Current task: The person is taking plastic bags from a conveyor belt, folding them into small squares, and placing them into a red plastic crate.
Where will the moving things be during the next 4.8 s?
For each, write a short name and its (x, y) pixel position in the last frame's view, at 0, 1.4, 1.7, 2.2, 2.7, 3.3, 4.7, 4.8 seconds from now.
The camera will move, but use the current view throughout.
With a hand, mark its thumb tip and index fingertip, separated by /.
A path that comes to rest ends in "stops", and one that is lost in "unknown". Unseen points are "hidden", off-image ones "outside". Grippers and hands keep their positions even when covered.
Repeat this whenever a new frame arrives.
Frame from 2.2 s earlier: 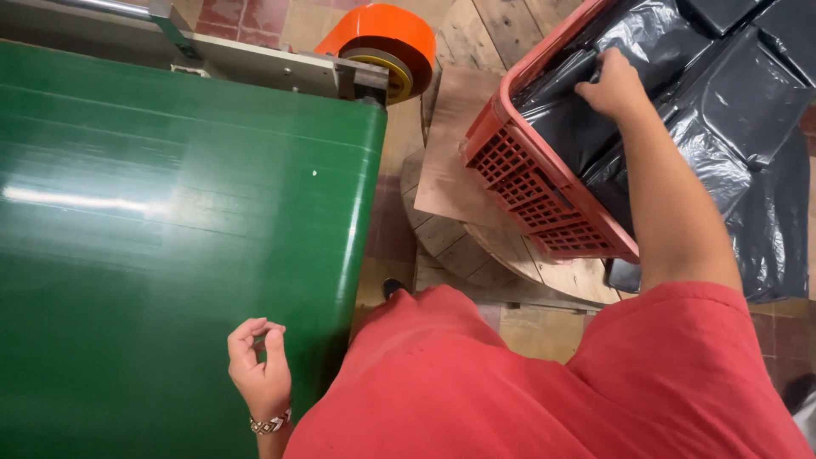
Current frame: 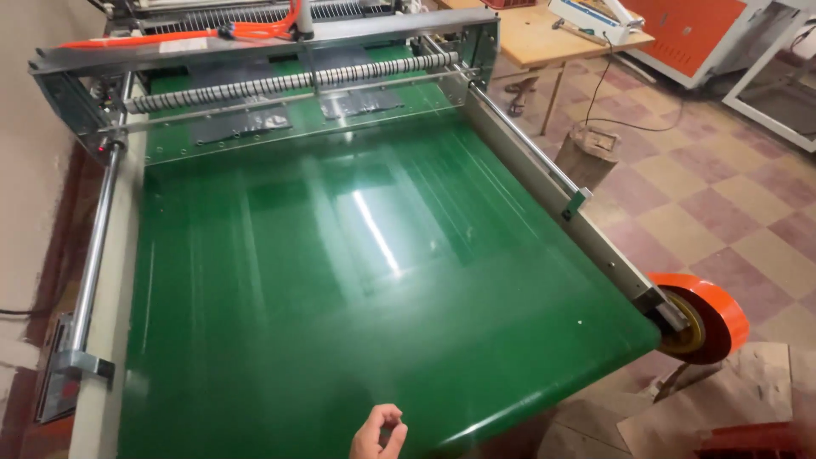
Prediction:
black plastic bag: (357, 92) (357, 92) (357, 92) (357, 92) (462, 274) (468, 284) (440, 294) (442, 295)
left hand: (402, 427)/(401, 417) (417, 422)/(413, 400) (449, 418)/(445, 395) (474, 382)/(467, 355) (500, 414)/(475, 366) (464, 421)/(461, 407) (434, 292)/(425, 284) (446, 293)/(435, 288)
right hand: (757, 373)/(771, 345) (503, 366)/(506, 348) (519, 356)/(522, 338) (524, 310)/(535, 293) (535, 342)/(561, 345) (584, 350)/(564, 330) (464, 263)/(468, 248) (463, 260)/(466, 250)

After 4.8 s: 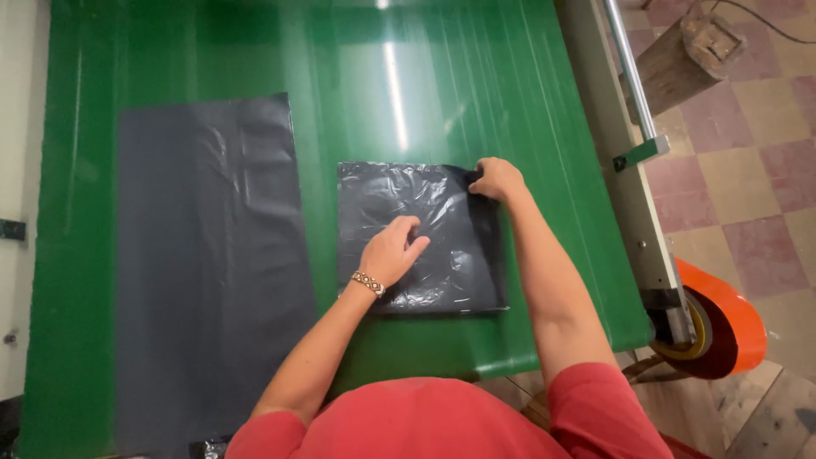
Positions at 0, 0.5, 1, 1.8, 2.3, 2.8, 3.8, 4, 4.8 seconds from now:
black plastic bag: (423, 238) (418, 291) (426, 301) (431, 283) (450, 284) stops
black plastic bag: (212, 270) (212, 270) (212, 270) (212, 270) (212, 270) (212, 270) (192, 270) (196, 278) (248, 284)
left hand: (428, 239)/(418, 227) (321, 230)/(355, 238) (381, 268)/(365, 243) (376, 313)/(369, 312) (409, 247)/(415, 266) (398, 302)/(374, 289) (250, 416)/(230, 387) (135, 430)/(145, 411) (153, 240)/(144, 237)
right hand: (468, 189)/(477, 175) (493, 295)/(489, 297) (470, 303)/(468, 283) (403, 332)/(405, 288) (474, 311)/(465, 315) (483, 330)/(482, 333) (269, 369)/(258, 376) (262, 379)/(257, 385) (298, 215)/(296, 199)

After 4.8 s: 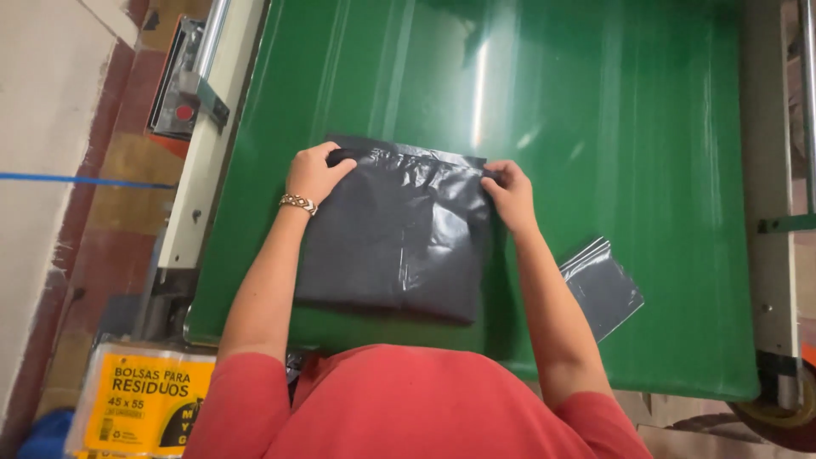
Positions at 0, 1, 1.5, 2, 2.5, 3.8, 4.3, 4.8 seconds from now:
black plastic bag: (398, 229) (397, 242) (391, 260) (394, 262) (437, 284) (596, 284) (596, 287) (753, 448)
left hand: (353, 163)/(342, 158) (345, 199)/(387, 198) (317, 227)/(306, 210) (343, 295)/(338, 296) (400, 235)/(405, 279) (596, 263)/(582, 254) (598, 261)/(586, 243) (745, 423)/(766, 398)
right hand: (483, 180)/(487, 165) (463, 218)/(467, 215) (451, 304)/(448, 303) (385, 323)/(373, 299) (439, 329)/(430, 326) (613, 304)/(656, 296) (620, 313)/(679, 299) outside

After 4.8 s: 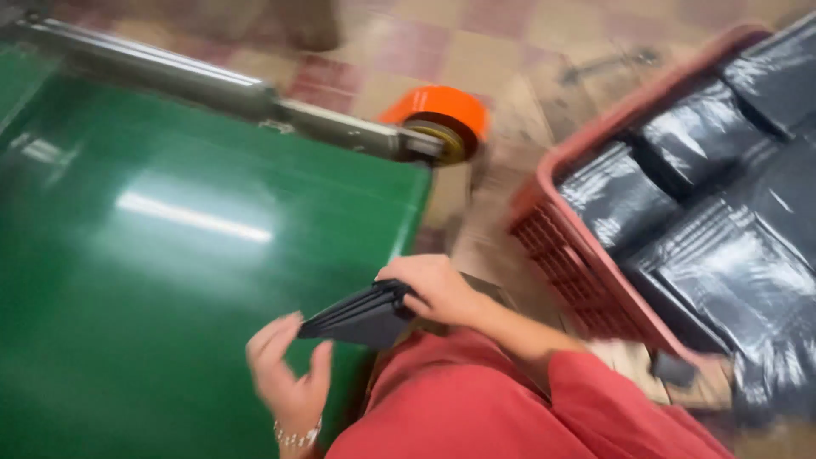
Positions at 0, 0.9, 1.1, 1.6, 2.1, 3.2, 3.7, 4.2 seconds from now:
black plastic bag: (363, 316) (613, 192) (612, 193) (617, 190) (609, 182) hidden hidden hidden
left hand: (323, 339)/(294, 324) (504, 281)/(501, 260) (623, 242)/(610, 231) (645, 253)/(600, 231) (640, 258)/(610, 221) (619, 204)/(594, 196) outside outside
right hand: (396, 287)/(380, 282) (624, 183)/(625, 181) (615, 182)/(617, 169) (619, 180)/(628, 165) (588, 198)/(616, 133) (607, 164)/(606, 102) (444, 184)/(445, 156) (279, 418)/(272, 398)

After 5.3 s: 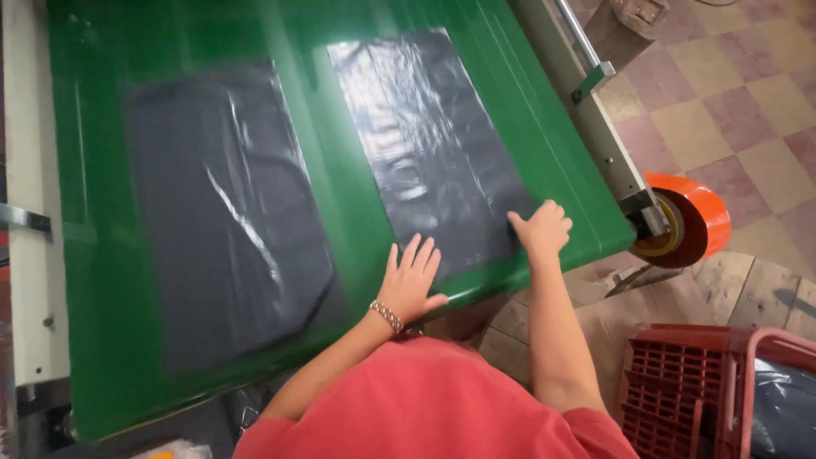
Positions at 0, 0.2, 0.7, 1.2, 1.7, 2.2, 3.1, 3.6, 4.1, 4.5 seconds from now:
black plastic bag: (431, 153) (440, 181) (450, 178) (434, 173) (425, 167) (427, 167) (437, 189) (457, 196) (466, 197) (453, 193)
left hand: (445, 301)/(437, 252) (449, 330)/(449, 278) (436, 311)/(435, 301) (369, 139)/(365, 139) (362, 129)/(349, 131) (418, 155)/(414, 160) (388, 226)/(372, 199) (448, 237)/(434, 237) (439, 182)/(426, 183) (373, 262)/(343, 241)
right hand: (510, 218)/(546, 210) (516, 244)/(536, 251) (563, 220)/(552, 216) (505, 145)/(516, 145) (476, 126)/(485, 124) (457, 127)/(464, 115) (497, 211)/(491, 203) (435, 248)/(426, 241) (480, 222)/(478, 217) (429, 256)/(421, 259)

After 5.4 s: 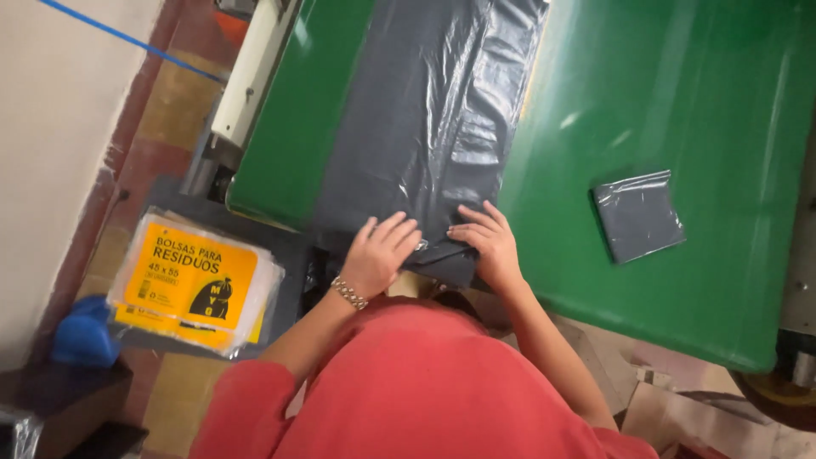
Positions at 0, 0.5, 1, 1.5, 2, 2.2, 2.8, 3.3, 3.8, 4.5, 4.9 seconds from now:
black plastic bag: (639, 217) (639, 217) (639, 217) (639, 217) (639, 217) (639, 217) (639, 217) (639, 217) (639, 217) (667, 232) hidden
black plastic bag: (427, 134) (430, 138) (436, 129) (432, 125) (433, 135) (423, 142) (426, 145) (441, 180) (451, 186) (620, 212) (613, 212)
left hand: (398, 258)/(421, 233) (313, 239)/(331, 223) (385, 59)/(382, 50) (398, 38)/(387, 3) (363, 32)/(409, 72) (341, 55)/(377, 82) (362, 162)/(356, 160) (423, 143)/(418, 191) (438, 160)/(422, 149) (630, 181)/(618, 170) (630, 182)/(617, 173)
right hand: (455, 236)/(448, 235) (452, 278)/(465, 248) (525, 131)/(524, 121) (501, 75)/(529, 51) (497, 102)/(503, 98) (477, 177)/(475, 173) (444, 193)/(437, 170) (429, 233)/(423, 233) (454, 221)/(453, 211) (642, 238)/(690, 237) (638, 236)/(679, 235)

